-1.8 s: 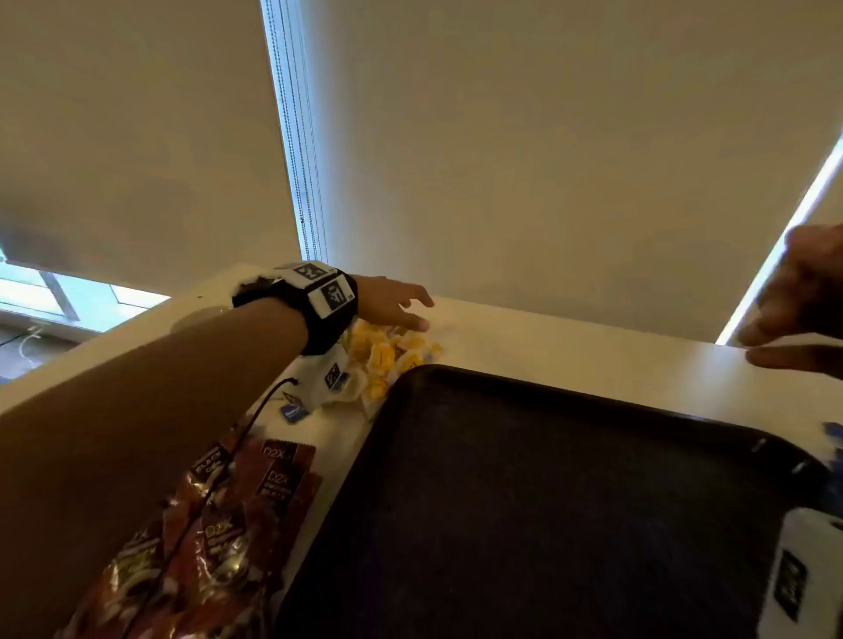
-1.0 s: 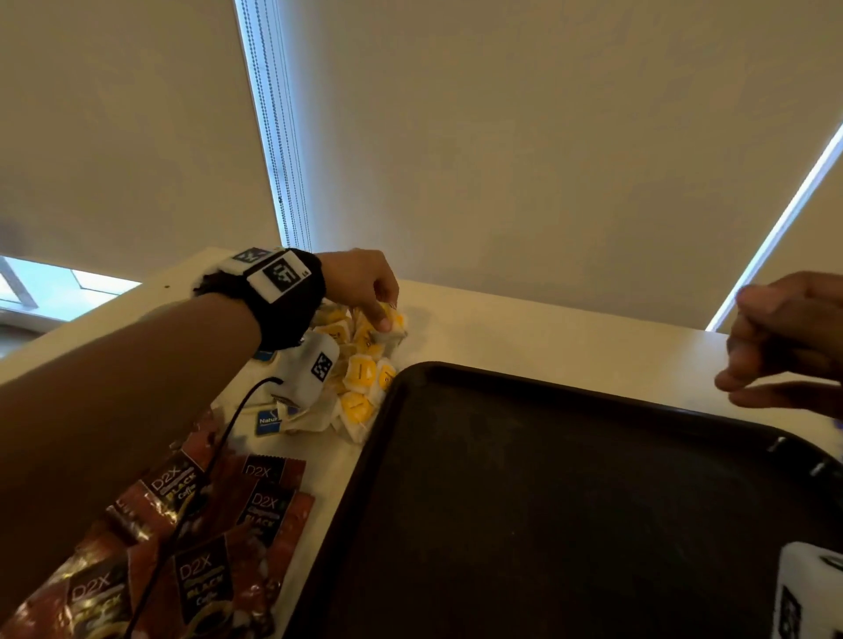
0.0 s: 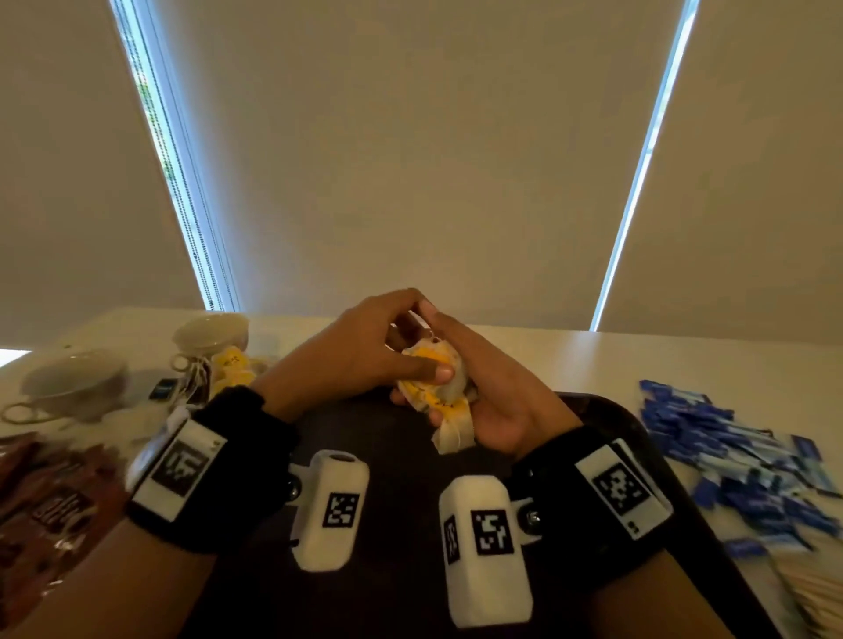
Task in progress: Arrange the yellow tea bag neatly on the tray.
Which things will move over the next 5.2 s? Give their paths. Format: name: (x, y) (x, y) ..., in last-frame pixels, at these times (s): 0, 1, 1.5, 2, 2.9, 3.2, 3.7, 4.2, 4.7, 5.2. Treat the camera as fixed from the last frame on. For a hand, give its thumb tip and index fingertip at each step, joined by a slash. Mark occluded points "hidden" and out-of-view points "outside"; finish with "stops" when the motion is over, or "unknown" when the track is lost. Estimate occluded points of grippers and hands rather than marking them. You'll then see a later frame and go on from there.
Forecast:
bunch of yellow tea bags: (439, 386) (450, 397) (464, 389) (462, 393) (442, 401) (428, 412) (432, 413) (452, 395) stops
yellow tea bag: hidden (410, 359) (319, 399) (317, 398) (304, 400) stops
yellow tea bag: hidden hidden hidden hidden hidden (425, 389) (420, 371) (334, 318) (305, 409) (311, 402)
left hand: (458, 375)/(443, 335) (407, 355)/(405, 348) (330, 381)/(331, 375) (329, 384)/(330, 380) (431, 372)/(428, 358) (427, 381)/(423, 374) (414, 355)/(414, 351) (335, 295)/(333, 293) (323, 396)/(319, 392) (327, 385)/(327, 373)
right hand: (425, 305)/(387, 332) (430, 333)/(407, 353) (449, 336)/(433, 351) (446, 340)/(428, 354) (439, 333)/(404, 363) (427, 333)/(386, 374) (426, 336)/(390, 370) (437, 346)/(416, 362) stops

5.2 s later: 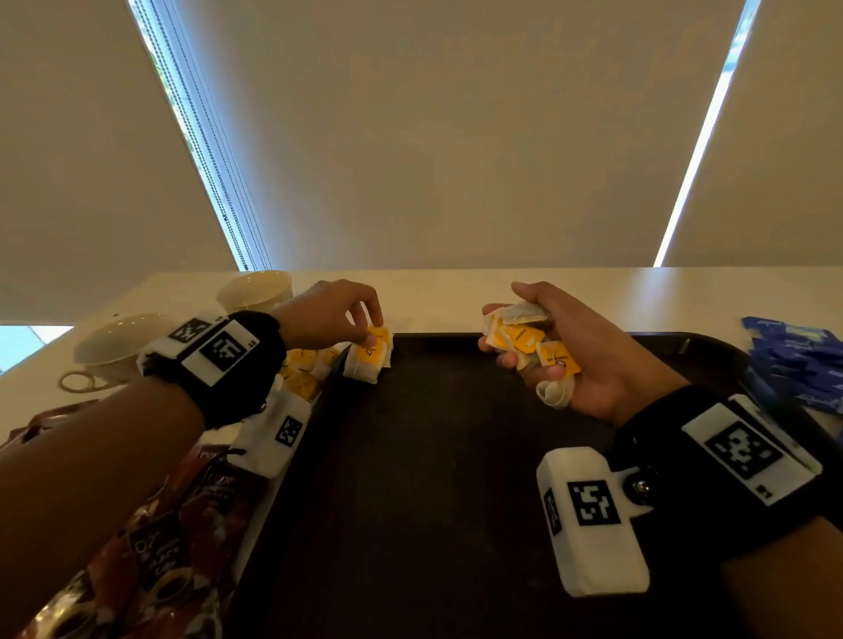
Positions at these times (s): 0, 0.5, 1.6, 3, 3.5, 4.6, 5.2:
bunch of yellow tea bags: (529, 347) (526, 346) (525, 378) (518, 332) (513, 334) (493, 337) (515, 329)
yellow tea bag: hidden hidden (521, 400) (362, 376) (363, 383) (377, 382) (377, 382)
yellow tea bag: hidden hidden hidden hidden hidden (495, 320) (357, 391)
left hand: (381, 339)/(381, 326) (369, 356)/(378, 355) (527, 362)/(523, 351) (375, 360)/(375, 354) (375, 378)/(379, 370) (509, 329)/(505, 293) (366, 382)/(361, 372)
right hand: (510, 288)/(482, 313) (506, 288)/(475, 316) (510, 259)/(495, 325) (527, 277)/(490, 303) (518, 278)/(480, 301) (533, 246)/(449, 294) (543, 260)/(487, 292)

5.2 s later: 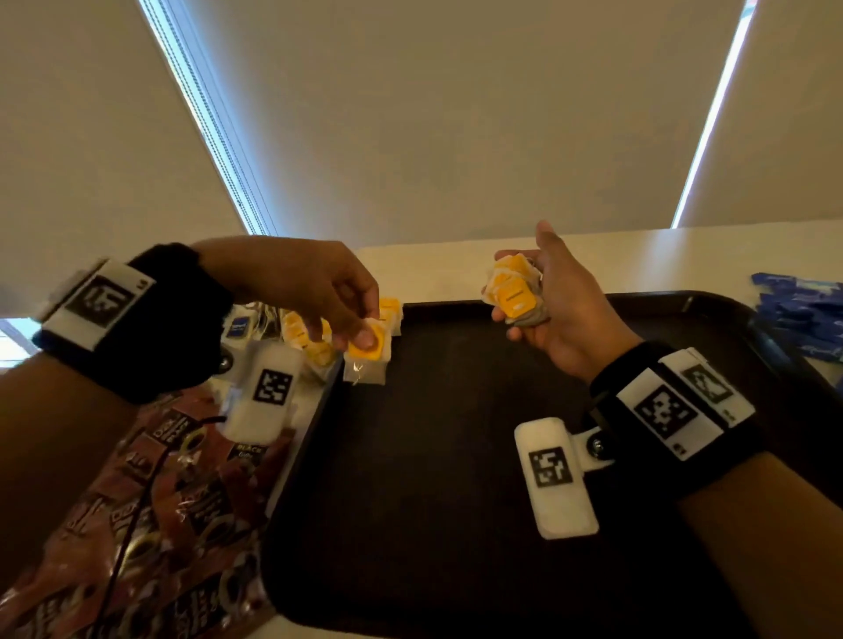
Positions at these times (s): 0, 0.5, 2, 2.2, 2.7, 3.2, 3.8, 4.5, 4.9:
bunch of yellow tea bags: (515, 291) (516, 292) (501, 295) (495, 298) (490, 299) (482, 287) (498, 276) (520, 288) (517, 289)
yellow tea bag: hidden hidden hidden hidden hidden (478, 292) (468, 302) (365, 368) (366, 363)
left hand: (374, 342)/(370, 336) (382, 346)/(374, 336) (490, 290)/(479, 282) (484, 291)/(476, 284) (477, 290)/(481, 262) (462, 276)/(470, 269) (451, 292)/(446, 279) (371, 354)/(374, 350) (375, 351)/(377, 333)
right hand: (539, 223)/(488, 258) (538, 227)/(488, 259) (494, 251)/(472, 269) (480, 246)/(465, 266) (484, 248)/(466, 260) (488, 267)/(467, 249) (501, 274)/(490, 241) (511, 262)/(501, 262) (509, 260)/(502, 261)

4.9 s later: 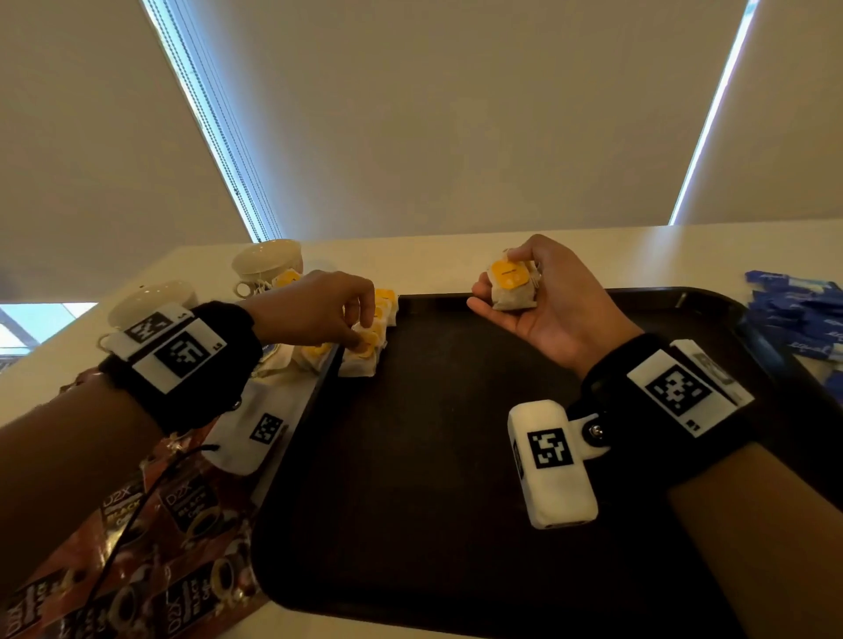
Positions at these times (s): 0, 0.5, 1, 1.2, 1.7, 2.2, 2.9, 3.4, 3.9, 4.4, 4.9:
bunch of yellow tea bags: (512, 283) (490, 283) (490, 292) (495, 283) (501, 283) (505, 285) (485, 292) (492, 285) hidden hidden hidden
yellow tea bag: hidden (488, 282) (475, 290) (450, 272) (347, 384) (358, 370) stops
yellow tea bag: hidden hidden hidden hidden (501, 282) (505, 284) (485, 289) (469, 293) (348, 395) (351, 378) (349, 391)
left hand: (369, 343)/(371, 325) (444, 273)/(430, 271) (479, 276)/(468, 269) (448, 260)/(440, 251) (369, 375)/(357, 367) (366, 357)/(370, 330) (469, 267)/(462, 252) (472, 283)/(464, 274) (358, 378)/(356, 373) (363, 365)/(367, 342) (366, 378)/(373, 375)
right hand: (504, 253)/(497, 255) (495, 259)/(464, 244) (477, 262)/(454, 254) (485, 270)/(468, 251) (498, 295)/(480, 250) (501, 300)/(480, 252) (497, 231)/(454, 255) (478, 251)/(455, 263) (484, 294)/(464, 267) (487, 298)/(461, 271) (486, 305)/(461, 277)

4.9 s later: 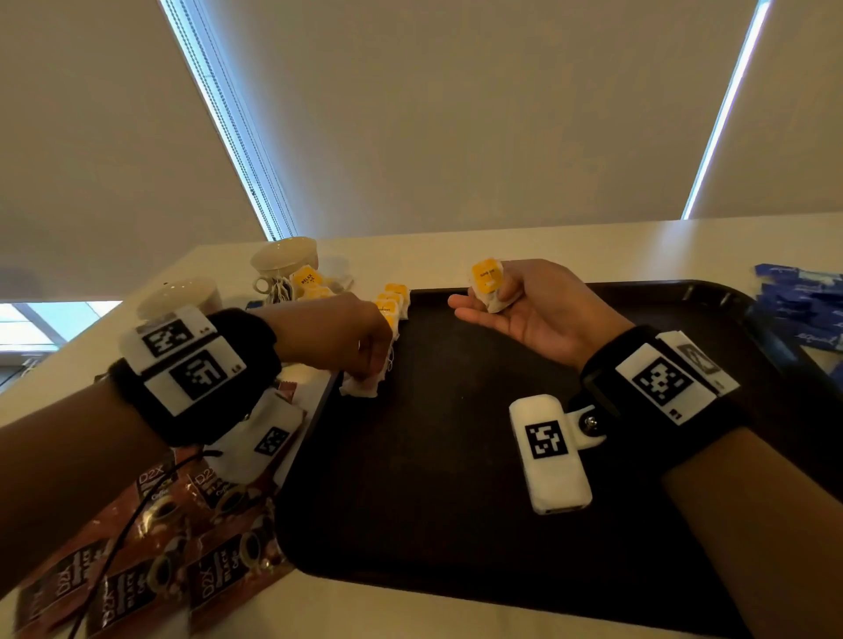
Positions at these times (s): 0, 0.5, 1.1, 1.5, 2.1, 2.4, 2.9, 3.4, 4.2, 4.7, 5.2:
yellow tea bag: (491, 285) (469, 302) (390, 354) (341, 389) (337, 389) (354, 365) stops
bunch of yellow tea bags: hidden hidden (317, 304) (317, 304) (317, 304) (317, 304) (317, 304) (329, 311) (285, 241) (457, 337) (437, 311)
left hand: (379, 368)/(385, 365) (454, 275)/(452, 273) (210, 173)/(220, 175) (192, 166)/(200, 158) (198, 180)/(203, 169) (243, 225)/(240, 211) (341, 291)/(338, 257) (320, 327)/(332, 300) (277, 222)/(273, 207) (460, 310)/(466, 288) (436, 276)/(441, 261)
right hand: (494, 298)/(470, 270) (456, 285)/(444, 285) (395, 344)/(397, 337) (344, 383)/(352, 376) (340, 354)/(361, 329) (394, 205)/(426, 202) (629, 97)/(607, 106) (635, 83)/(620, 105) (543, 133)/(522, 159) (468, 155)/(436, 198) (404, 297)/(390, 260)

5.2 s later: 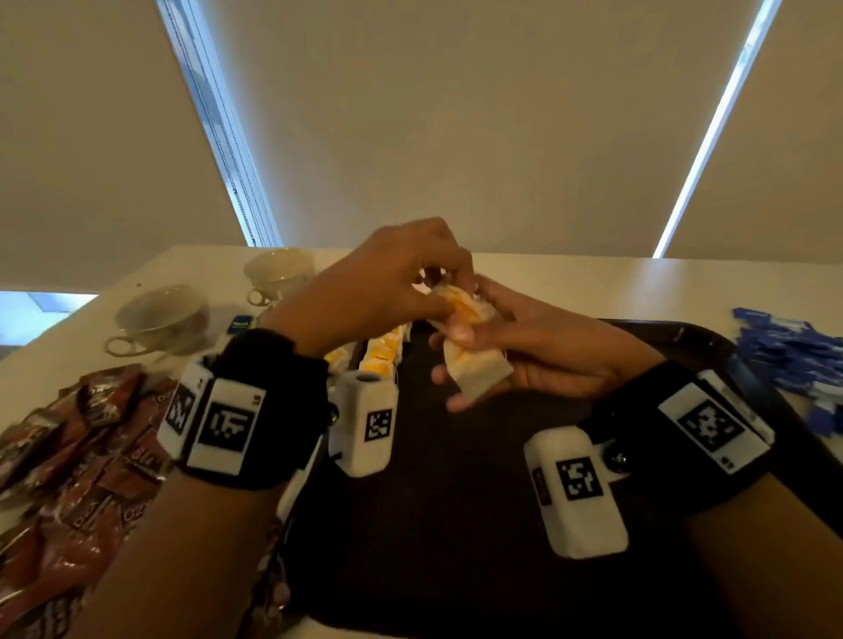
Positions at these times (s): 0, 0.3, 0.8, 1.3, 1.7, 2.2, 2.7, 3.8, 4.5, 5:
bunch of yellow tea bags: (472, 345) (499, 314) (516, 318) (515, 327) (519, 332) (510, 326) (498, 319) (500, 322) (491, 325) (496, 331)
yellow tea bag: hidden hidden (524, 343) (519, 355) (523, 353) (475, 307) (361, 440) (380, 398) stops
yellow tea bag: hidden hidden hidden hidden hidden hidden (512, 342) (506, 342) (493, 341) (479, 330)
left hand: (467, 309)/(476, 295) (491, 297)/(494, 255) (514, 307)/(501, 296) (521, 338)/(500, 318) (519, 334)/(507, 318) (468, 295)/(472, 281) (359, 427)/(365, 420) (507, 338)/(489, 316) (483, 346)/(471, 330) (468, 326)/(460, 306)
right hand: (450, 334)/(421, 288) (475, 265)/(449, 279) (512, 248)/(463, 269) (504, 247)/(473, 285) (510, 248)/(472, 279) (500, 252)/(466, 289) (492, 257)/(466, 299) (494, 260)/(465, 297) (480, 269)/(452, 303) (487, 266)/(455, 298)

